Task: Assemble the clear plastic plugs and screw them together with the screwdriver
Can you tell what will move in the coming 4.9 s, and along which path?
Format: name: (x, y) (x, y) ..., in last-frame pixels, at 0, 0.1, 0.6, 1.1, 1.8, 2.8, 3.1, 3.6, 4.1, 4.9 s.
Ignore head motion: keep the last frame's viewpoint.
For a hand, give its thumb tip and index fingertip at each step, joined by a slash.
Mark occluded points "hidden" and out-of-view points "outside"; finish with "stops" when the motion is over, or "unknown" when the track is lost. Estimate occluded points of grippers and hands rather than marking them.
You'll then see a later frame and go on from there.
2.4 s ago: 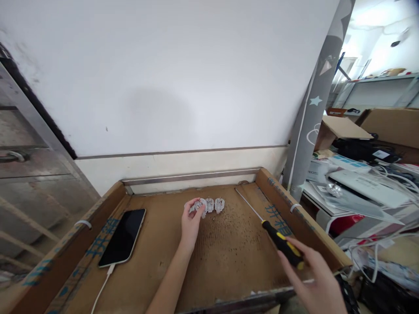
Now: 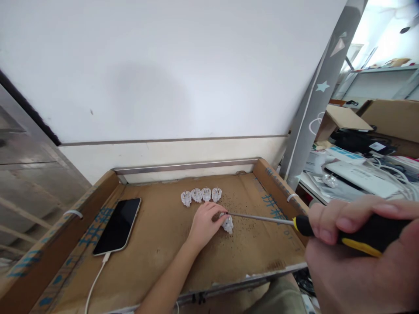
black and yellow screwdriver: (305, 225) (307, 225) (305, 225) (278, 204) (263, 193) (257, 183) (258, 184) (254, 173) (250, 170) (256, 172)
clear plastic plug: (227, 223) (227, 224) (227, 225) (227, 224) (227, 222) (230, 220) (230, 220) (233, 219) (237, 220) (248, 220)
left hand: (228, 215)/(227, 214) (228, 215)/(227, 215) (228, 216)/(227, 216) (230, 217)/(228, 217) (232, 226)/(228, 213) (231, 224)/(228, 214) (231, 224)/(229, 214) (232, 226)/(231, 213) (232, 228)/(231, 212) (138, 208)/(122, 195)
right hand: outside/(387, 218) outside/(391, 218) outside/(391, 216) (378, 162)/(319, 172) (310, 147)/(287, 164) (283, 135)/(273, 151) (275, 139)/(268, 150) (244, 144)/(252, 142) (249, 144)/(256, 138) (258, 161)/(259, 140)

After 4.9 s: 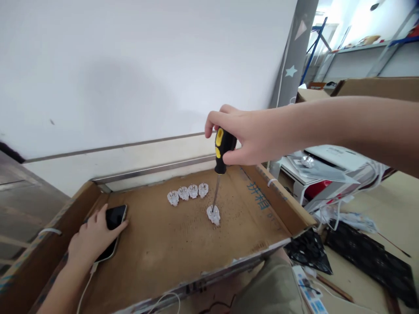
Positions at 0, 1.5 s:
black and yellow screwdriver: (221, 167) (212, 166)
left hand: (122, 217)/(104, 206) (218, 209)/(221, 202)
right hand: (220, 156)/(220, 136) (214, 157)/(207, 137)

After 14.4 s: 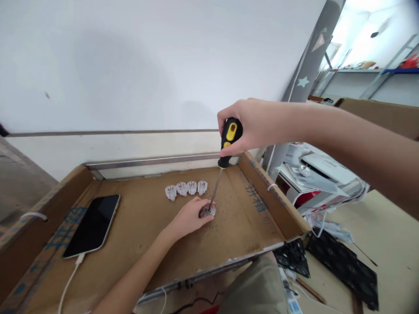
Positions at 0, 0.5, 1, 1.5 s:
black and yellow screwdriver: (224, 161) (217, 168) (217, 166) hidden
right hand: (224, 157)/(226, 141) (219, 167)/(220, 142) (217, 167)/(224, 147) unknown

